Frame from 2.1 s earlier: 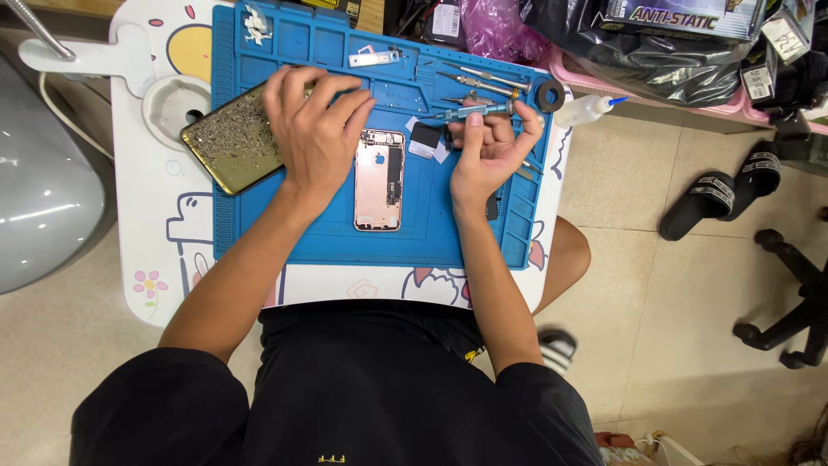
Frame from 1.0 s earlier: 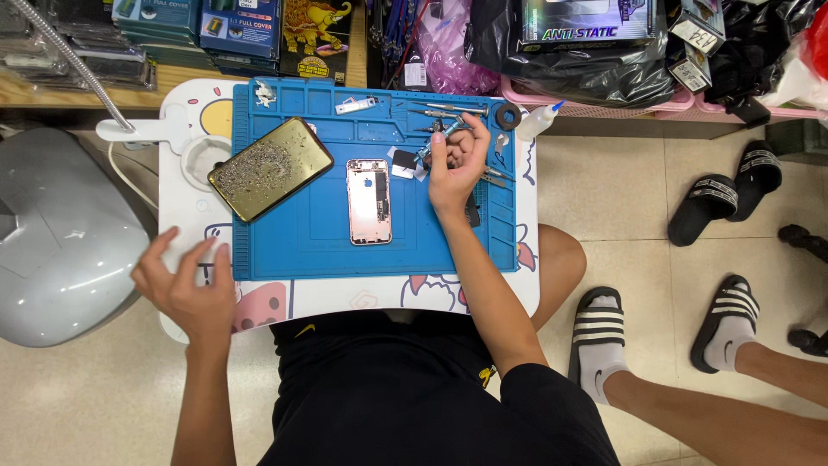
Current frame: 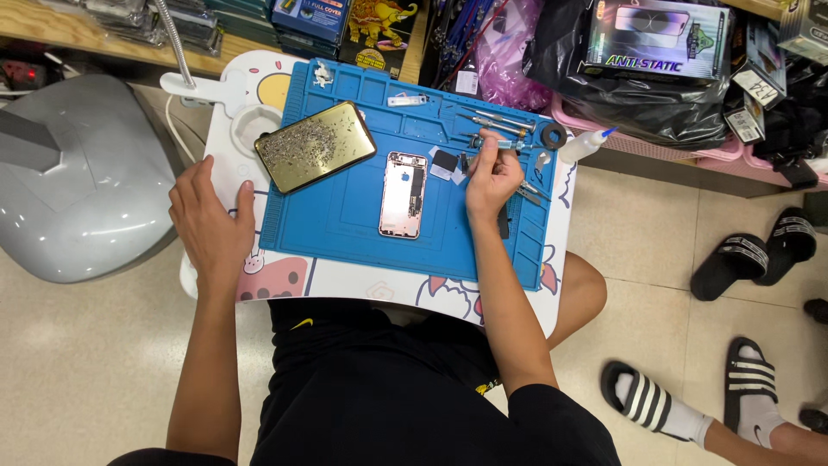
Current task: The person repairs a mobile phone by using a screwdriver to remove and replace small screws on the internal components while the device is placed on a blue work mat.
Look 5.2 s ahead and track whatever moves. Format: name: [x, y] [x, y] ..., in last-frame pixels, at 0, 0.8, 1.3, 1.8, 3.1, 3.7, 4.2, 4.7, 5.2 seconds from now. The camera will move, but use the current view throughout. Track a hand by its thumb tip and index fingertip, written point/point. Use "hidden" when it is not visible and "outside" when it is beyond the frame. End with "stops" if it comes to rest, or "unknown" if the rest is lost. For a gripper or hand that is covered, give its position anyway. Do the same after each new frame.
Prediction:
blue precision screwdriver: [497, 142] [490, 152] [496, 139] [475, 148] [472, 146] [466, 145] [468, 109] [449, 116] [440, 117]
left hand: [247, 182]/[212, 159] [247, 182]/[216, 160] [249, 180]/[215, 158] [251, 175]/[221, 153] [414, 234]/[405, 213] [415, 230]/[410, 210] stops
right hand: [491, 140]/[478, 134] [473, 146]/[490, 129] [485, 145]/[490, 128] [472, 150]/[501, 134] [468, 152]/[498, 133] [461, 151]/[486, 136] [465, 116]/[490, 102] [444, 124]/[465, 112] [437, 127]/[455, 114]

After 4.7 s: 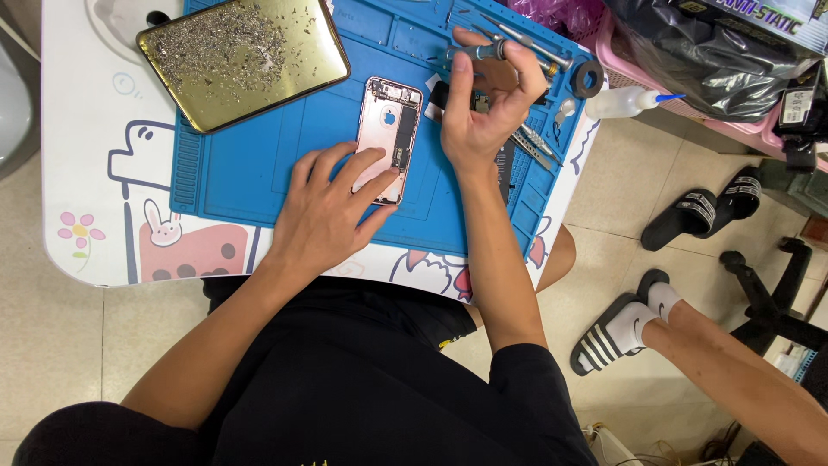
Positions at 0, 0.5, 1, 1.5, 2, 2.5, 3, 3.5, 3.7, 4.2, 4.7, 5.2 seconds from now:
blue precision screwdriver: [474, 52] [459, 50] [475, 52] [487, 49] [489, 55] [509, 59] [506, 62] [504, 62] [509, 61] [516, 56] stops
left hand: [395, 202]/[392, 173] [395, 202]/[393, 173] [395, 205]/[393, 175] [395, 206]/[393, 178] [397, 205]/[393, 177] [396, 206]/[395, 176] [362, 90]/[358, 72] [341, 79]/[347, 75] [369, 91]/[364, 57] [430, 48]/[421, 38] [382, 27]/[373, 19] [350, 18]/[358, 18]
right hand: [462, 61]/[502, 54] [448, 62]/[485, 52] [462, 59]/[503, 56] [475, 54]/[515, 49] [480, 60]/[517, 50] [500, 64]/[540, 60] [494, 68]/[533, 62] [491, 67]/[532, 64] [495, 66]/[536, 63] [504, 62]/[546, 55] stops

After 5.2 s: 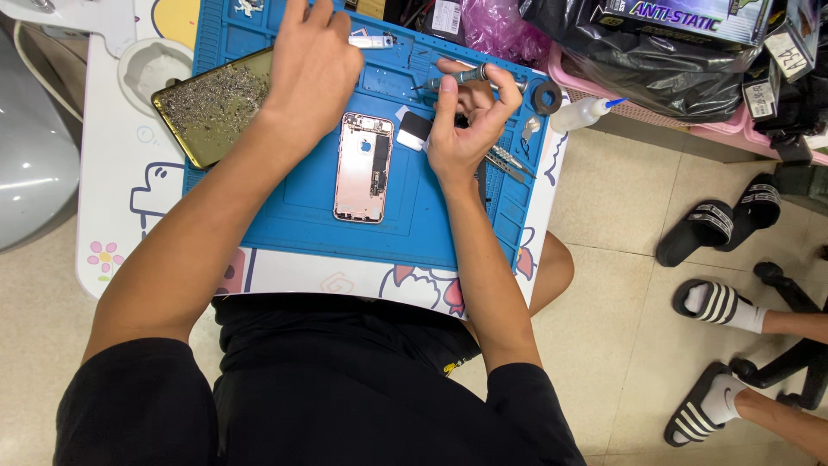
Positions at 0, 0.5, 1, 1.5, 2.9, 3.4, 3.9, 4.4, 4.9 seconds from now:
blue precision screwdriver: [458, 78] [457, 79] [457, 77] [454, 80] [478, 88] [594, 81] [609, 171] [588, 205] [580, 214]
left hand: [329, 67]/[336, 68] [344, 68]/[333, 75] [354, 72]/[333, 60] [342, 81]/[334, 70] [369, 70]/[370, 84] outside/[404, 50] [418, 69]/[442, 94] [411, 92]/[429, 108] [422, 109]/[446, 127]
right hand: [449, 83]/[482, 73] [450, 85]/[482, 72] [449, 82]/[481, 70] [448, 85]/[482, 72] [475, 92]/[511, 84] [612, 81]/[691, 79] [621, 181]/[735, 214] [583, 233]/[684, 239] [602, 226]/[693, 253]

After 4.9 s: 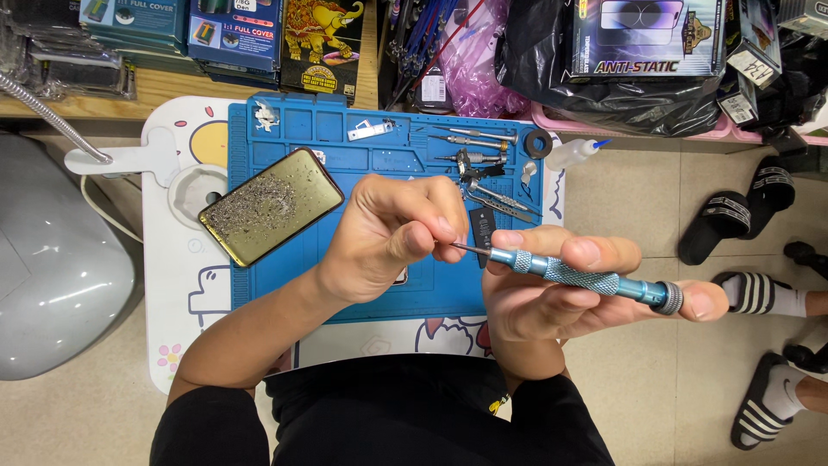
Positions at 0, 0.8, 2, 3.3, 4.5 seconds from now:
blue precision screwdriver: [580, 276] [585, 282] [587, 262] [499, 223] [484, 215]
silver precision screwdriver: [498, 207] [498, 207] [498, 207] [498, 207] [574, 249]
left hand: [428, 237]/[449, 238] [440, 221]/[470, 235] [457, 239]/[475, 228] [392, 160]/[423, 147] [397, 189]/[426, 178]
right hand: [599, 290]/[688, 298] [591, 303]/[625, 290] [598, 282]/[710, 285] [508, 220]/[519, 223] [715, 246]/[551, 224]

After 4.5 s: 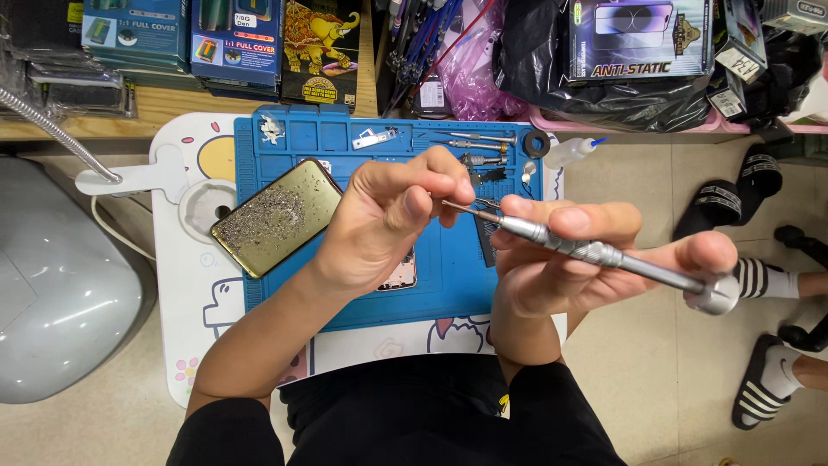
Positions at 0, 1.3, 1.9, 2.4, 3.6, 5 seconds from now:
silver precision screwdriver: [593, 251] [607, 263] [614, 272] [615, 259] [490, 268] [462, 269]
left hand: [423, 202]/[450, 190] [437, 209]/[467, 204] [456, 229]/[475, 213] [465, 234]/[472, 212] [412, 160]/[423, 164] [406, 284]/[405, 273]
right hand: [721, 241]/[569, 229] [588, 275]/[624, 248] [581, 272]/[715, 301] [604, 268]/[620, 235] [486, 259]/[505, 238] [455, 269]/[454, 258]

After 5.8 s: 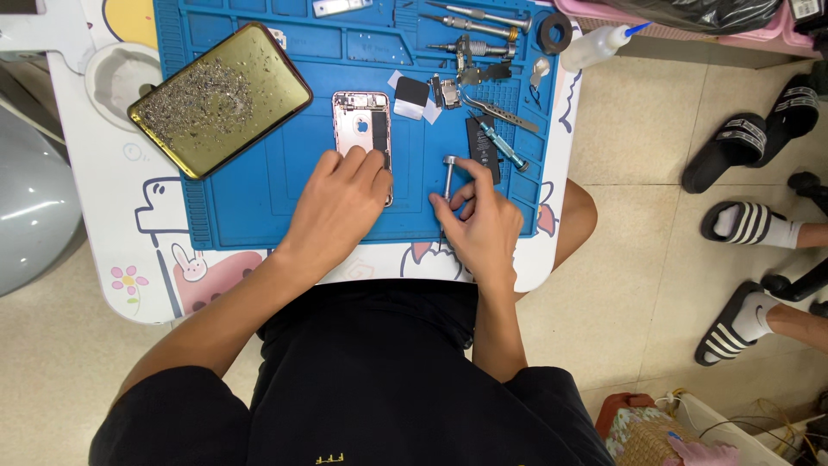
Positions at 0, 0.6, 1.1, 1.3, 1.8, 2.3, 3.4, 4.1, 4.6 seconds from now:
silver precision screwdriver: [446, 192] [606, 100] [692, 93] [672, 137] [654, 148] [639, 155] [631, 166] [631, 203] [652, 182]
left hand: [377, 180]/[375, 185] [416, 13]/[437, 20] outside/[428, 12] outside/[434, 16] [425, 24]/[453, 47] [421, 21]/[451, 40] [430, 34]/[460, 45] [440, 73]/[464, 72] [460, 100]/[467, 84]
right hand: [437, 196]/[457, 163] [596, 106]/[758, 27] [736, 92]/outside [694, 143]/outside [665, 139]/[813, 213] [645, 132]/[778, 221] [751, 238]/[647, 119] [617, 198]/[770, 272] [654, 179]/[806, 227]

